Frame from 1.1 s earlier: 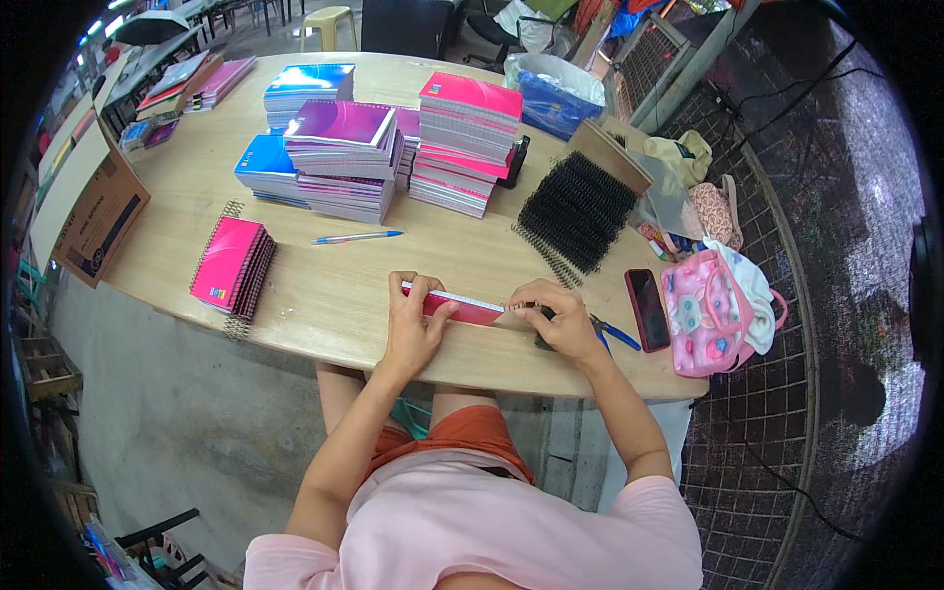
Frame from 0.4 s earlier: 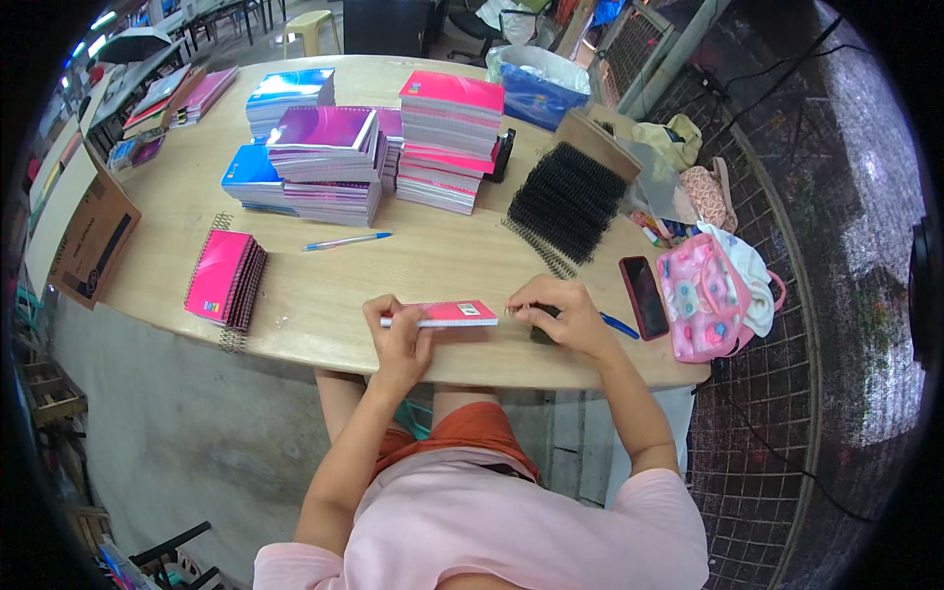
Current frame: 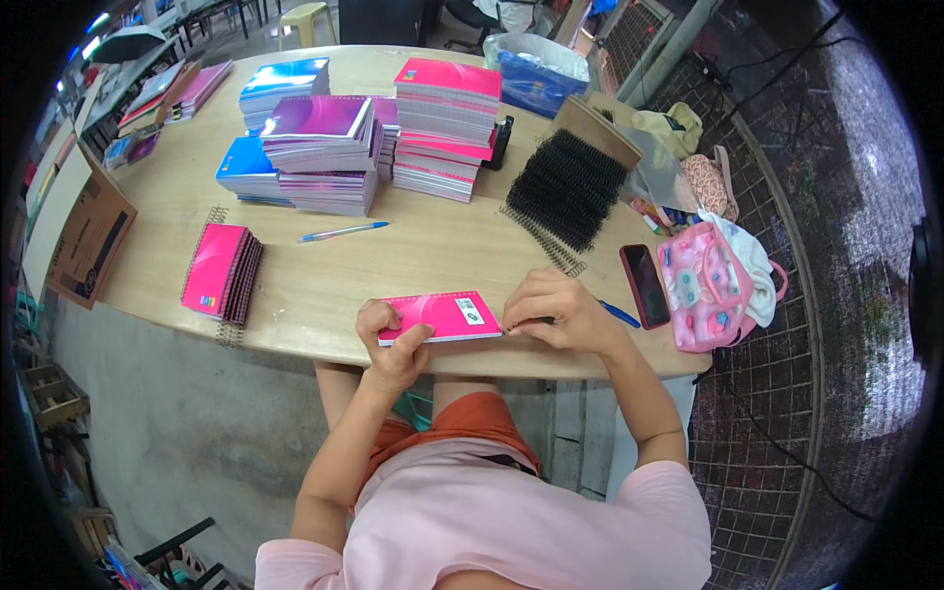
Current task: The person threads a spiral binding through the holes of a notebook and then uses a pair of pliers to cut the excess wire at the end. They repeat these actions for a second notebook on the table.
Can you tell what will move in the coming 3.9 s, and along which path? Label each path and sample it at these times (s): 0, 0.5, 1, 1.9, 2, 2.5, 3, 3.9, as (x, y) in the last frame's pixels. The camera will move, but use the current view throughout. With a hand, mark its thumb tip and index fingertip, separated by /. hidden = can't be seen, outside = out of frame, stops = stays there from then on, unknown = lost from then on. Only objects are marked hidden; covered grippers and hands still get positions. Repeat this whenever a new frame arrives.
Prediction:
pink notebook: (440, 317) (445, 321) (454, 347) (441, 313) (440, 310) (443, 307) (445, 308) (457, 323)
black spiral binding coil: (519, 327) (517, 338) (643, 298) (553, 343) (555, 348) (515, 303) (516, 312) (505, 329)
left hand: (423, 331)/(426, 332) (436, 330)/(434, 327) (439, 362)/(432, 376) (438, 314)/(420, 297) (440, 311)/(424, 294) (442, 305)/(421, 292) (446, 306)/(421, 291) (462, 323)/(439, 307)
right hand: (516, 335)/(510, 325) (498, 338)/(491, 321) (613, 273)/(619, 268) (549, 302)/(541, 292) (542, 310)/(536, 300) (522, 303)/(513, 288) (508, 315)/(501, 305) (507, 336)/(503, 308)

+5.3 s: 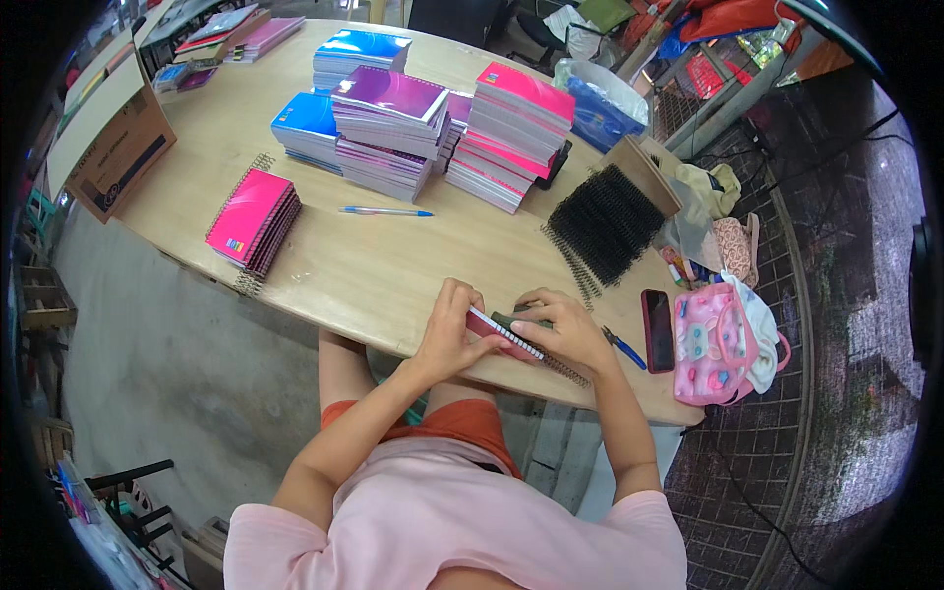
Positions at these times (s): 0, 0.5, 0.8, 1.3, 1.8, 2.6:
black spiral binding coil: (541, 355) (516, 351) (515, 341) (512, 333) (508, 324) (497, 321)
dark green rubber pad: (516, 322) (508, 319) (512, 313) (508, 294) stops
blue-handled pliers: (622, 347) (622, 347) (622, 347) (616, 351) (545, 322) (508, 317)
left hand: (504, 342)/(479, 304) (466, 314)/(463, 279) (471, 314)/(464, 277) (469, 316)/(455, 256) (475, 315)/(451, 248) (452, 313)/(435, 256)
right hand: (524, 326)/(520, 320) (514, 319)/(511, 316) (513, 311)/(508, 310) (606, 355)/(630, 332) (539, 330)/(544, 289) (522, 320)/(526, 290)

